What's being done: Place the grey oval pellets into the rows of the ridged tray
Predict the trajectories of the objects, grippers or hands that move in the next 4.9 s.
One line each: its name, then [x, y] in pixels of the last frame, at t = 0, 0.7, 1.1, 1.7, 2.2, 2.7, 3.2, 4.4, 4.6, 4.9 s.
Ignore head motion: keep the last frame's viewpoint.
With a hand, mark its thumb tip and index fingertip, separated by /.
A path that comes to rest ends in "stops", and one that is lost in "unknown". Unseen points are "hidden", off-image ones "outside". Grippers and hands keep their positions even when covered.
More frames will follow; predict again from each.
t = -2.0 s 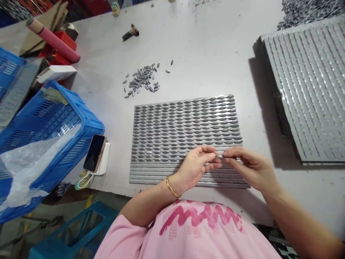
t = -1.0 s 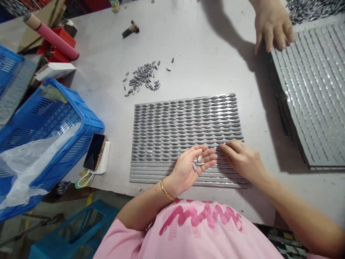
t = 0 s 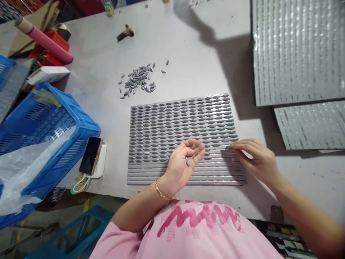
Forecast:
small handful of grey oval pellets: [189, 160] [202, 163] [203, 166] [204, 163] [203, 161] [207, 176] [198, 171] [196, 170] [196, 168] [196, 162]
grey oval pellet: hidden [207, 157] [209, 156] [232, 146] [235, 146] hidden hidden hidden hidden hidden
grey oval pellet: hidden hidden hidden [207, 155] [206, 153] [211, 152] [216, 152] [214, 150] [213, 150] hidden
left hand: [198, 156]/[198, 146] [206, 149]/[214, 151] [206, 147]/[216, 148] [210, 151]/[216, 150] [201, 142]/[216, 146] [207, 147]/[230, 159] [206, 157]/[211, 160] [205, 159]/[209, 159] [203, 156]/[208, 157] [194, 143]/[203, 148]
right hand: [235, 152]/[230, 150] [235, 152]/[225, 148] [218, 159]/[210, 152] [241, 150]/[233, 148] [244, 152]/[233, 148] [218, 167]/[207, 161] [222, 153]/[220, 153] [220, 154]/[217, 154] [220, 154]/[219, 157] [218, 159]/[211, 154]

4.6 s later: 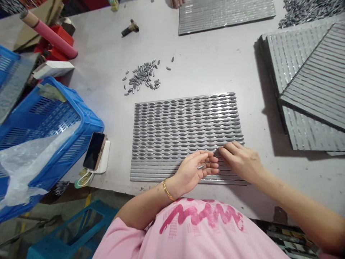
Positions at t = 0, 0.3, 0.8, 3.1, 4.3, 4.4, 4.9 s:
large handful of grey oval pellets: hidden hidden hidden [147, 76] [149, 96] [169, 114] [211, 173]
grey oval pellet: hidden [220, 152] [228, 156] hidden hidden hidden hidden
left hand: [208, 154]/[213, 155] [199, 141]/[209, 146] [205, 143]/[214, 146] [155, 81]/[151, 76] [147, 85]/[152, 85] [170, 102]/[177, 103] [216, 153]/[223, 162]
right hand: [224, 152]/[223, 155] [223, 157]/[216, 152] [236, 162]/[229, 158] unknown

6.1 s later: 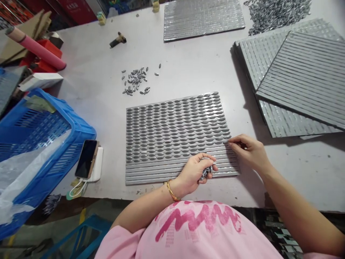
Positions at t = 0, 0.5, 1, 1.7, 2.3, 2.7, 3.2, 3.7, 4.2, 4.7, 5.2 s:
large handful of grey oval pellets: [206, 170] [204, 169] [202, 169] [197, 168] [199, 167] [201, 171] [205, 173] [204, 173] [204, 170] [207, 172] [211, 178]
grey oval pellet: hidden hidden [212, 160] [210, 149] hidden hidden hidden hidden hidden hidden hidden
grey oval pellet: hidden hidden hidden hidden [207, 155] [208, 160] [224, 156] [218, 147] [218, 147] hidden hidden
left hand: [215, 163]/[215, 161] [212, 159]/[214, 158] [212, 161]/[213, 158] [199, 157]/[199, 155] [202, 156]/[204, 157] [208, 159]/[210, 159] [210, 160]/[210, 163] [210, 159]/[211, 162] [208, 154]/[211, 161] [212, 154]/[214, 164] [216, 157]/[219, 168]
right hand: [231, 143]/[229, 144] [231, 144]/[226, 143] [220, 164]/[214, 158] [215, 150]/[211, 150] [213, 159]/[206, 153] [215, 164]/[207, 158] [227, 158]/[223, 155] [223, 149]/[219, 149] [227, 150]/[219, 149] [217, 165]/[211, 163] [218, 172]/[210, 168]

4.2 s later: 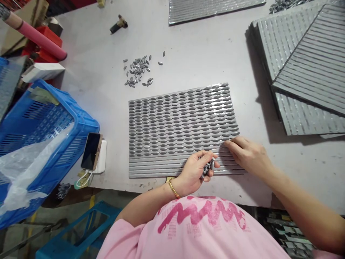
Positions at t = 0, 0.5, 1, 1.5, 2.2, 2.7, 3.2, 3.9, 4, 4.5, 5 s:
large handful of grey oval pellets: [208, 167] [211, 169] [215, 175] [215, 173] [214, 170] [213, 171] [211, 167] [207, 165] [207, 165] [203, 167] [203, 166]
grey oval pellet: hidden hidden hidden hidden hidden hidden hidden [219, 156] [219, 157] [217, 147] [215, 148]
left hand: [213, 151]/[215, 158] [217, 151]/[218, 161] [222, 154]/[223, 165] [226, 168]/[224, 162] [220, 160]/[226, 159] [222, 160]/[218, 160] [219, 156]/[218, 155] [220, 160]/[218, 158] [220, 161]/[218, 158] [216, 160]/[211, 161] [214, 160]/[211, 157]
right hand: [233, 147]/[225, 145] [222, 163]/[216, 161] [223, 170]/[215, 165] [240, 145]/[235, 143] [243, 145]/[234, 144] [244, 135]/[239, 133] [242, 135]/[237, 133] [226, 160]/[225, 157] [226, 161]/[224, 159] [221, 149]/[218, 149] [221, 151]/[217, 151]

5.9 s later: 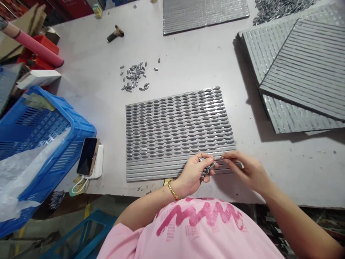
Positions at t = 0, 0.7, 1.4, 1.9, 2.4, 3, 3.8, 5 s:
large handful of grey oval pellets: [207, 168] [204, 166] [207, 170] [207, 172] [202, 171] [160, 187] [109, 195] [118, 193]
grey oval pellet: [220, 158] [219, 147] hidden hidden hidden hidden hidden hidden
grey oval pellet: hidden hidden [217, 163] [230, 146] [229, 146] hidden hidden hidden
grey oval pellet: hidden hidden hidden hidden hidden [170, 176] [130, 168] hidden
left hand: [217, 159]/[212, 160] [218, 162]/[213, 158] [223, 164]/[215, 164] [211, 162]/[215, 160] [211, 159]/[211, 158] [166, 177]/[168, 176] [107, 184]/[114, 181] [116, 183]/[121, 178]
right hand: [227, 162]/[221, 158] [229, 151]/[219, 149] [223, 171]/[215, 162] [237, 147]/[232, 147] [236, 148]/[232, 147] [173, 179]/[170, 175] [135, 171]/[130, 170] [135, 175]/[134, 174]

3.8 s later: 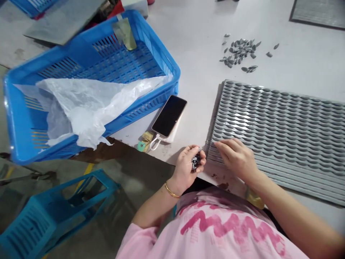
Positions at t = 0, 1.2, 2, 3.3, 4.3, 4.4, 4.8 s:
large handful of grey oval pellets: [196, 162] [203, 164] [207, 163] [204, 165] [206, 166] stops
left hand: [201, 148]/[199, 149] [206, 151]/[206, 150] [215, 154]/[213, 154] [216, 157]/[213, 156] [217, 158]/[216, 156] stops
right hand: [221, 148]/[213, 145] [231, 153]/[227, 151] [233, 149]/[228, 146] [233, 149]/[228, 148] [230, 146]/[229, 147] stops

